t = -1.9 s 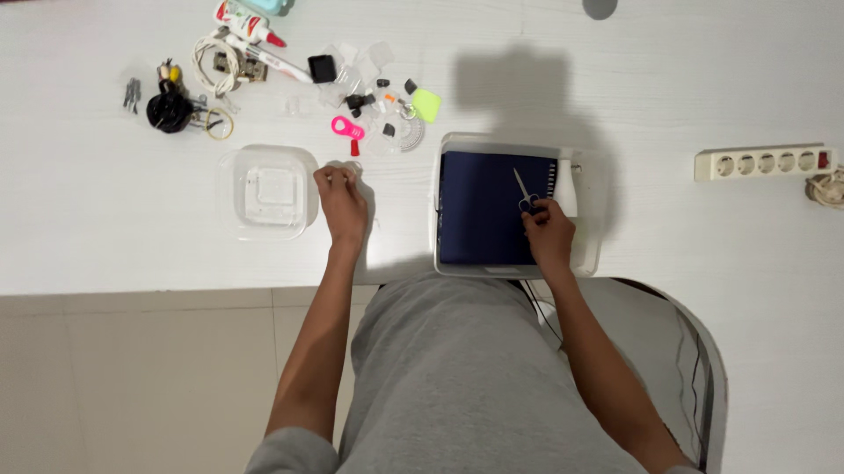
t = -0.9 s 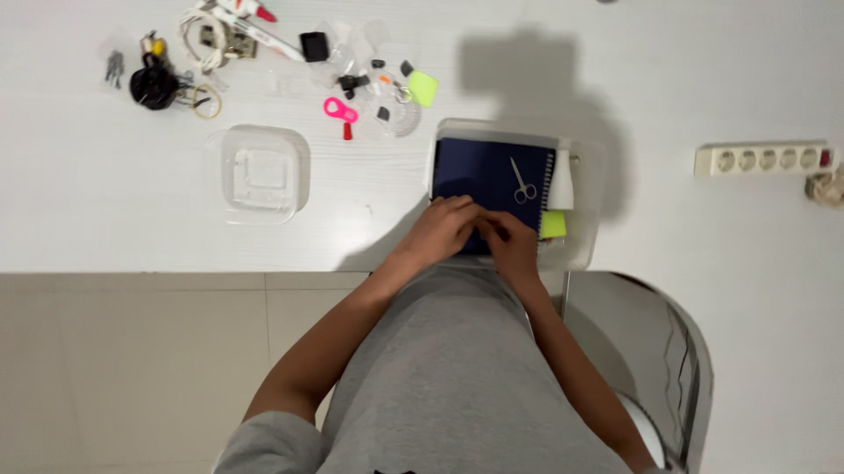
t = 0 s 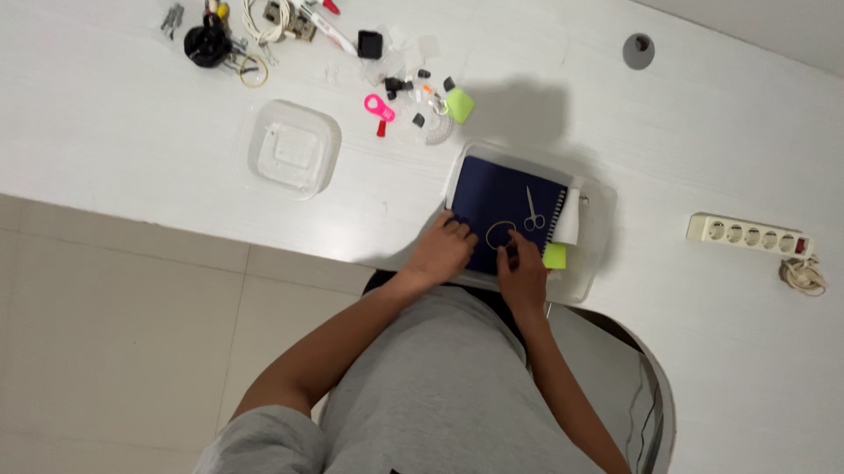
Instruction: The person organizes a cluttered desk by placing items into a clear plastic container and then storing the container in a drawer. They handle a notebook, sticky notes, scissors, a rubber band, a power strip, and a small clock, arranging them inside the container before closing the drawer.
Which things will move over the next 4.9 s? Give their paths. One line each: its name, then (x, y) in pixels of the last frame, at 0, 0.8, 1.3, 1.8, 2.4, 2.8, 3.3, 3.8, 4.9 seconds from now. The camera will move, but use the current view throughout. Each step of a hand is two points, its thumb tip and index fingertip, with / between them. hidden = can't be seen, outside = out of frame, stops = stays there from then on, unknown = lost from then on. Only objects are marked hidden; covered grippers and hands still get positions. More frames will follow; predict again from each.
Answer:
yellow rubber band: (501, 234) (459, 219) (434, 208) (477, 193) stops
bundled black RCA cable: (207, 41) (207, 41) (207, 41) (207, 41) outside (218, 9) (304, 85) (424, 165) (447, 160)
left hand: (469, 250)/(467, 245) (417, 232)/(418, 223) (400, 212)/(399, 205) (231, 71)/(229, 45) (228, 21)/outside (262, 48)/outside (334, 133)/(316, 79) (418, 193)/(425, 150) (422, 200)/(417, 172)
right hand: (500, 248)/(509, 230) (449, 233)/(451, 226) (419, 227)/(418, 221) (400, 197)/(401, 191) (408, 184)/(412, 181) (388, 147)/(389, 143) (377, 129)/(380, 114) (445, 177)/(447, 165) (446, 166)/(458, 144)

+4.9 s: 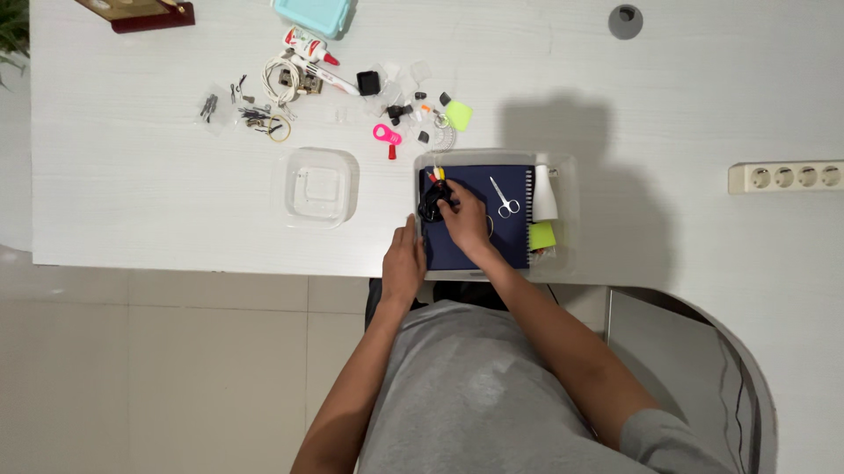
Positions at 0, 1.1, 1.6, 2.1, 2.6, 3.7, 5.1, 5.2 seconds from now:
bundled black RCA cable: (435, 199) (441, 186) (475, 152) stops
coiled white cable: (282, 79) (282, 79) (282, 79) (267, 44) (343, 106) (458, 184) (503, 170) (503, 170)
left hand: (419, 238)/(411, 214) (406, 214)/(406, 197) (278, 83)/(271, 63) (273, 71)/(268, 60) (316, 112)/(322, 122) (409, 176)/(411, 166) (446, 193)/(441, 180) (447, 193)/(444, 181)
right hand: (440, 201)/(448, 180) (446, 205)/(456, 181) (438, 194)/(446, 178) (419, 200)/(427, 188) (398, 171)/(408, 157) (464, 192)/(472, 179) (514, 176)/(527, 155) (514, 178)/(531, 153)

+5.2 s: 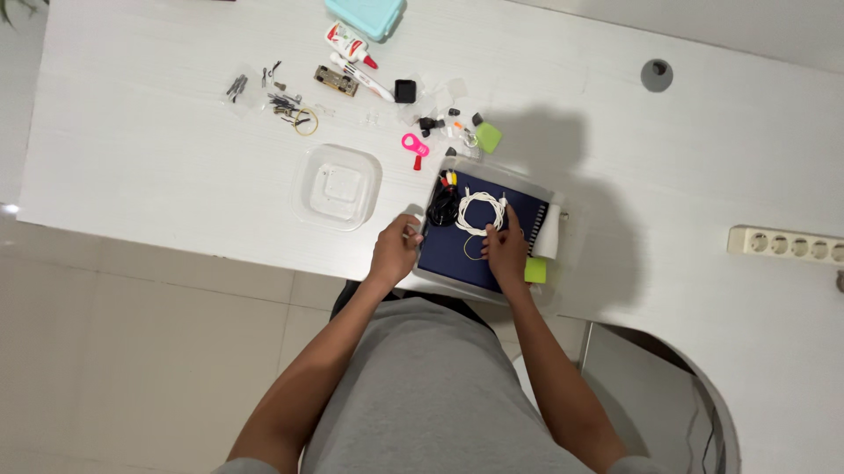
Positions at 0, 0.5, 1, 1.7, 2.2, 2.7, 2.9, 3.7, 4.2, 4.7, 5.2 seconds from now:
pink plastic opener: (415, 144) (415, 144) (415, 144) (420, 141) (419, 143) (514, 216) (540, 213) (517, 194) stops
small red cap: (417, 163) (417, 163) (417, 163) (417, 163) (417, 163) (417, 163) (420, 166) (438, 178) (503, 227) (492, 221) (491, 218)
white marker pen: (363, 78) (363, 78) (354, 50) (358, 64) stops
left hand: (420, 237)/(417, 225) (430, 228)/(430, 212) (401, 85)/(399, 55) (403, 132)/(414, 120) (411, 147)/(405, 144) (450, 184)/(456, 170) (435, 169)/(439, 157) (431, 170)/(438, 169) (413, 174)/(417, 175) (409, 176)/(412, 178) (390, 157)/(393, 158)
right hand: (487, 228)/(507, 205) (482, 235)/(506, 213) (462, 238)/(476, 221) (463, 232)/(474, 220) (467, 229)/(478, 218) (518, 218)/(512, 217) (547, 215)/(547, 214) (453, 191)/(461, 181) (499, 223)/(500, 217) (484, 223)/(494, 213) (487, 223)/(496, 209)

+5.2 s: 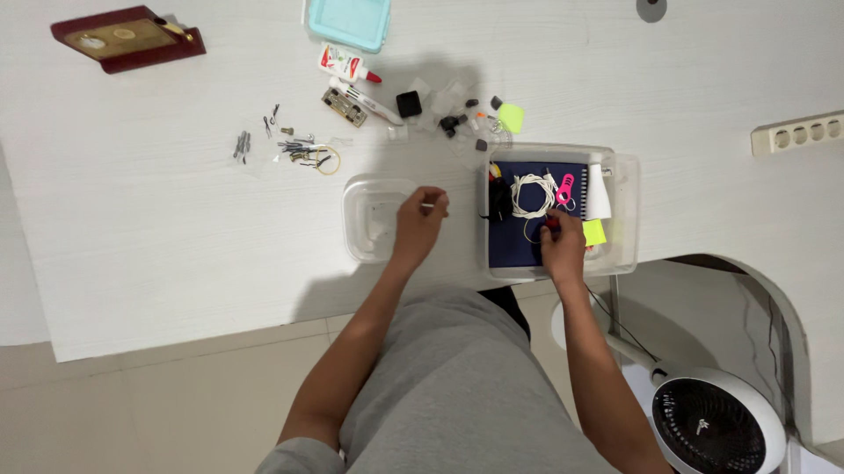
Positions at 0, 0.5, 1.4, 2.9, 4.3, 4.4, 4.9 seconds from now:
yellow rubber band: (327, 159) (327, 159) (322, 150) (505, 255) (529, 220) (522, 225) (512, 237)
small red cap: (551, 222) (549, 224) (550, 225) (576, 242) stops
left hand: (445, 195)/(445, 194) (419, 186)/(420, 184) (313, 156)/(311, 161) (511, 242)/(516, 233) (483, 256)/(478, 231) (481, 256)/(475, 230) (492, 273)/(484, 248)
right hand: (544, 226)/(551, 211) (550, 228)/(550, 213) (543, 228)/(548, 216) (518, 237)/(506, 244) (561, 227)/(558, 223) (557, 230)/(551, 225) (555, 245)/(555, 229)

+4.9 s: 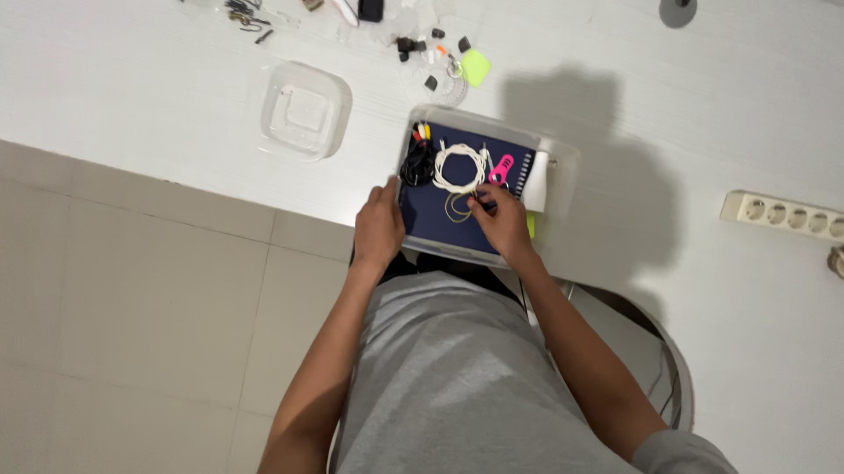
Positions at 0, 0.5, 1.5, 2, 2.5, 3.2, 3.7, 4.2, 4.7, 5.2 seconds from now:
yellow rubber band: (463, 204) (468, 210) (523, 217) stops
white power strip with cord: (789, 216) (789, 216) (789, 216) (789, 216) (789, 216) (789, 216) (789, 216) (784, 242) (758, 255) (702, 263)
left hand: (392, 204)/(393, 177) (395, 209)/(394, 186) (387, 192)/(394, 164) (435, 220)/(444, 184) (468, 219)/(472, 188) (517, 232)/(523, 202) (522, 232)/(516, 215) (514, 219)/(502, 218) (529, 229)/(514, 233) (536, 224)/(515, 222)
right hand: (470, 203)/(478, 188) (478, 221)/(482, 212) (473, 213)/(492, 204) (470, 242)/(496, 226) (550, 268)/(601, 262) (616, 319)/(654, 322) (682, 279)/(725, 277) (785, 237)/(828, 269) (768, 248)/(837, 266) (702, 298)/(765, 276)

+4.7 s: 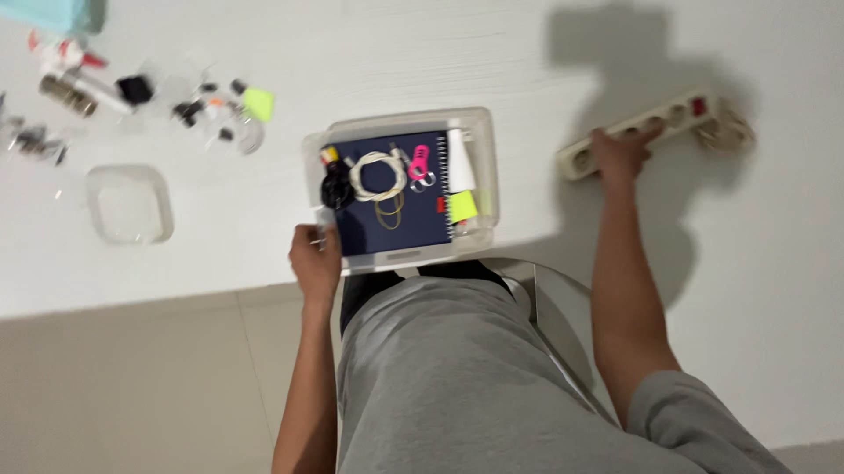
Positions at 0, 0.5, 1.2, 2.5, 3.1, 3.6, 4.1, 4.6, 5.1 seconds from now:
white power strip with cord: (637, 134) (568, 169) (507, 147) (531, 111) stops
red and gold plaque clock: hidden hidden hidden hidden outside outside outside (157, 245) (328, 312)
left hand: (329, 225)/(321, 234) (329, 218)/(313, 225) (282, 227)/(282, 231) outside outside outside outside (110, 299)/(79, 280) (295, 340)/(278, 347)
right hand: (598, 134)/(669, 123) (545, 214)/(591, 167) (478, 178)/(483, 151) outside outside outside outside (192, 276)/(213, 244) (319, 354)/(307, 339)

